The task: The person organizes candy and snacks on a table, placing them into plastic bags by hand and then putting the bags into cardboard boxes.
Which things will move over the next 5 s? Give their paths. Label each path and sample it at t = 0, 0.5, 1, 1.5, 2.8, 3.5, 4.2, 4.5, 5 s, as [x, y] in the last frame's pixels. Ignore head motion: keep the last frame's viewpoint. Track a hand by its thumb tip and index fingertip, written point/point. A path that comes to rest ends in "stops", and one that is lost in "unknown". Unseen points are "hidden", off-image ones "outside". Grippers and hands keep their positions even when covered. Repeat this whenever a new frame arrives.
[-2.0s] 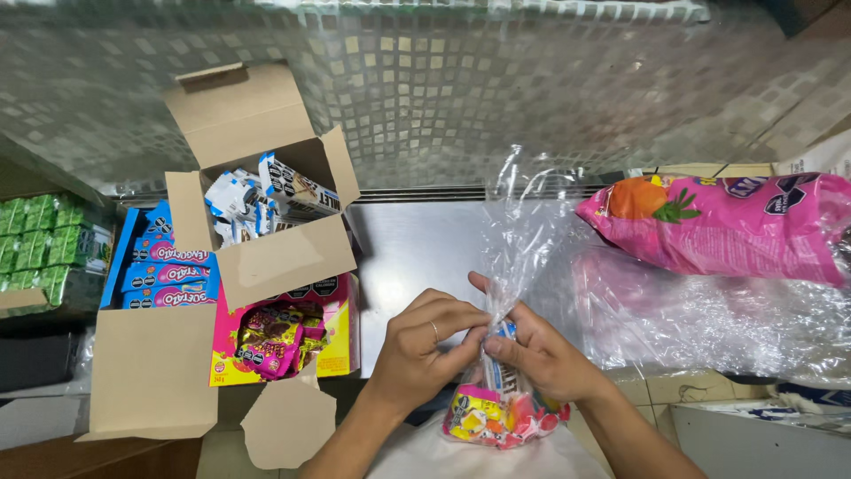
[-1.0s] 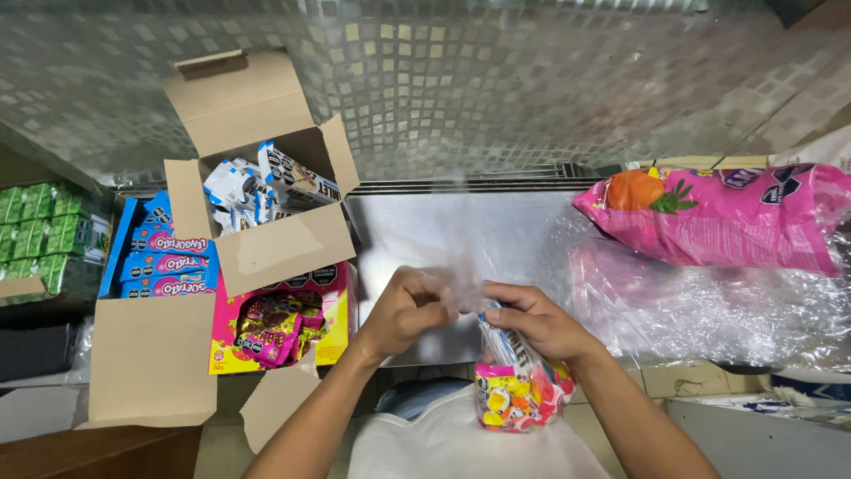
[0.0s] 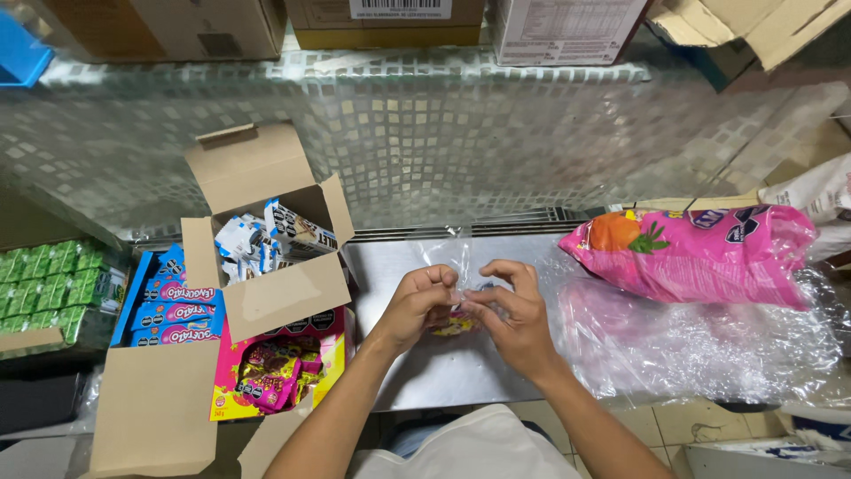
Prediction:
clear plastic bag: [455, 290] [482, 320] [479, 320] [471, 323] [450, 339] [466, 272] [467, 288] [465, 317] [474, 337]
pink and yellow candy packet: [452, 323] [491, 357] hidden hidden hidden hidden hidden hidden [453, 357]
handful of small wrapped candies: hidden hidden hidden hidden hidden hidden hidden [473, 374] [463, 392]
left hand: [460, 304]/[452, 293] [479, 328]/[464, 318] [456, 323]/[451, 319] [460, 308]/[459, 309] [453, 294]/[427, 311] [456, 322]/[475, 312] [452, 298]/[484, 276] [456, 311]/[491, 293] [444, 308]/[479, 294]
right hand: [466, 309]/[469, 301] [492, 304]/[496, 307] [505, 314]/[504, 319] [483, 347]/[487, 341] [516, 361]/[511, 352] [456, 335]/[480, 299] [469, 326]/[482, 273] [473, 339]/[461, 321] [508, 348]/[507, 356]

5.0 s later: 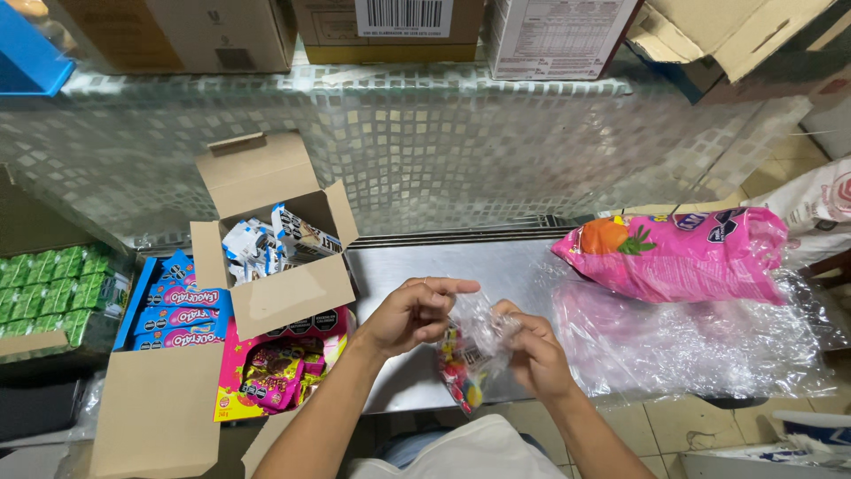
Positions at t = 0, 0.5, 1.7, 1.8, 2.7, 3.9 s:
clear plastic bag: [473, 339] [473, 353] [528, 385] [530, 386] [521, 374] [489, 359]
rainbow lollipop: hidden [475, 397] [513, 399] [514, 399] [499, 394] [404, 337]
white Hamlet chocolate bar: hidden hidden [547, 376] [548, 378] [524, 371] [452, 333]
pink and yellow candy packet: [455, 357] [467, 345] [526, 347] [528, 350] [503, 341] [459, 308]
handful of small wrapped candies: [465, 390] [473, 372] [614, 332] [618, 336] [544, 323] [502, 314]
left hand: [445, 311]/[478, 297] [468, 300]/[480, 291] [549, 268]/[538, 273] [549, 271]/[542, 270] [502, 429]/[501, 359] [499, 409]/[494, 411]
right hand: [507, 349]/[506, 357] [488, 342]/[492, 331] [555, 409]/[565, 403] [551, 411]/[564, 405] [602, 354]/[570, 343] [598, 427]/[622, 438]

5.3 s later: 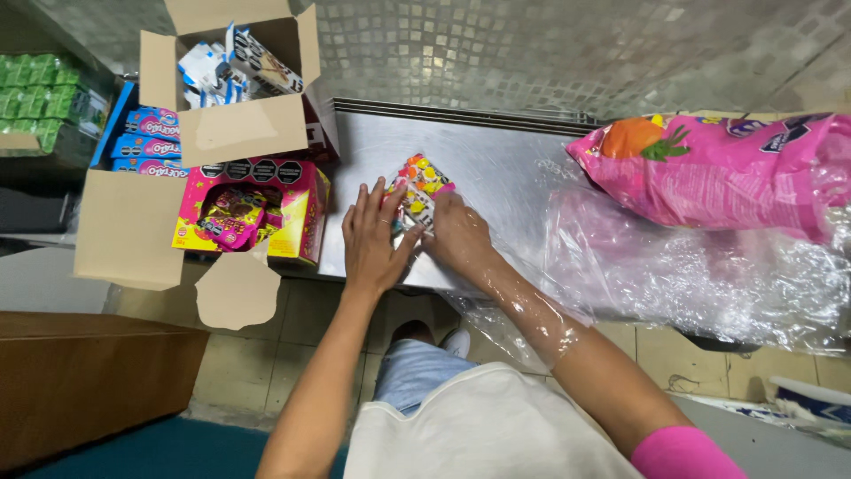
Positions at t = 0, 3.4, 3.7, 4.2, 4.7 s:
clear plastic bag: [472, 259] [446, 248] [466, 233] [473, 220] [460, 201]
rainbow lollipop: hidden [391, 208] [428, 226] [569, 328] [330, 259]
white Hamlet chocolate bar: hidden [441, 238] [467, 225] [651, 349] [394, 319]
blue Lenguetazo candy packet: hidden hidden [484, 260] [665, 383] hidden
left hand: [425, 232]/[406, 190] [420, 288]/[417, 245] [435, 261]/[422, 210] [424, 226]/[402, 190] [339, 273]/[401, 244]
right hand: [423, 251]/[443, 209] [437, 244]/[446, 198] [469, 252]/[474, 217] [637, 354]/[620, 296] [431, 313]/[416, 275]

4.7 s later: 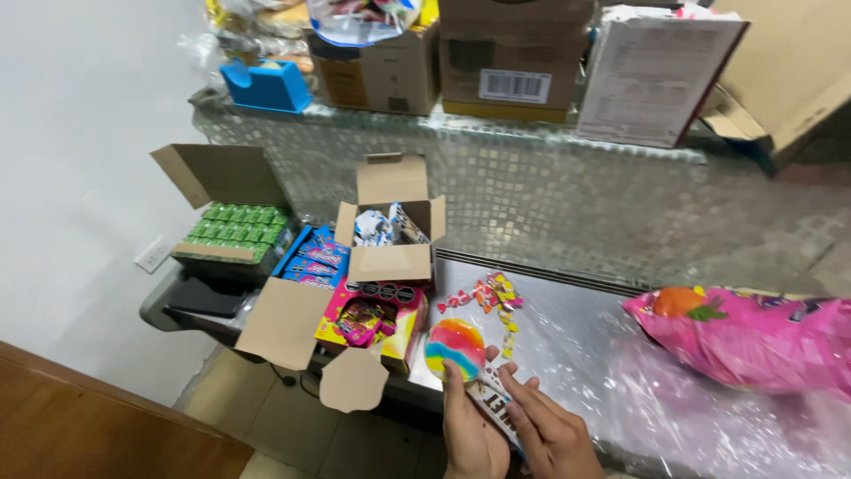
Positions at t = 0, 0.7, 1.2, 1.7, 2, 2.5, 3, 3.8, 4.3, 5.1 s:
rainbow lollipop: [455, 350] [371, 225] outside hidden hidden hidden hidden hidden hidden hidden
white Hamlet chocolate bar: [495, 403] [341, 278] hidden hidden hidden [335, 203] [360, 287] [416, 213] [410, 219] [410, 219]
blue Lenguetazo candy packet: hidden hidden hidden hidden hidden hidden [366, 321] [309, 283] [323, 288] [315, 286]
left hand: [445, 372]/[491, 359] [360, 257]/[358, 251] [323, 17]/outside [324, 4]/outside [327, 8]/outside [307, 181]/[335, 174] [329, 288]/[345, 285] [285, 278]/[286, 273] [303, 281]/[304, 270] [422, 337]/[425, 319]
right hand: [515, 417]/[505, 382] [423, 270]/[420, 275] [366, 45]/[384, 54] [355, 8]/[363, 19] [359, 26]/[361, 13] [341, 256]/[356, 241] [374, 298]/[381, 285] [409, 208]/[415, 209] [409, 250]/[412, 246] outside/[625, 462]

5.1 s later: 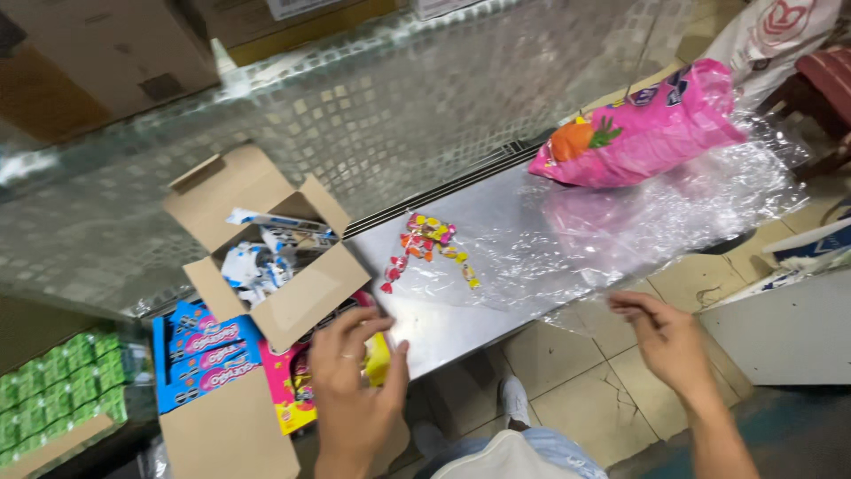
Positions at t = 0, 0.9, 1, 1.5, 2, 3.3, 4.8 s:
clear plastic bag: [512, 266] [521, 263] [517, 264] [512, 270] [481, 276] [485, 276] [486, 293]
pink and yellow candy packet: [431, 229] [428, 237] [436, 240] [450, 252] [690, 252] [318, 370] [318, 370]
left hand: [404, 351]/[393, 331] [562, 309]/[515, 276] [526, 308]/[473, 272] [463, 287]/[435, 275] [465, 313]/[414, 294] [519, 405]/[514, 385] [418, 262]/[404, 251]
right hand: [631, 317]/[612, 303] [438, 255]/[433, 217] [450, 259]/[440, 214] [470, 262]/[462, 256] [684, 243]/[685, 232] [616, 333]/[604, 308] [417, 293]/[414, 281]

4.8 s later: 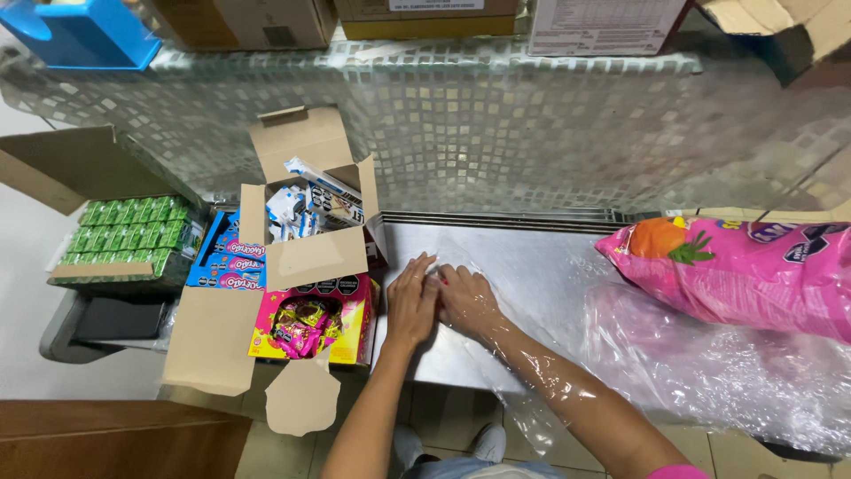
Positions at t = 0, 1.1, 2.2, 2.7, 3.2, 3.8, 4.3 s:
clear plastic bag: [495, 339] [513, 353] [540, 336] [659, 394] [725, 379] [732, 364] [703, 360]
left hand: [438, 278]/[438, 260] [472, 267]/[469, 276] [466, 282]/[471, 291] [557, 334]/[551, 339] [607, 343]/[593, 354] [704, 403]/[712, 358] [705, 428]/[675, 340]
right hand: [431, 303]/[436, 291] [471, 313]/[472, 307] [800, 287]/[774, 294] [803, 455]/[783, 449] outside outside [733, 401]/[749, 345]

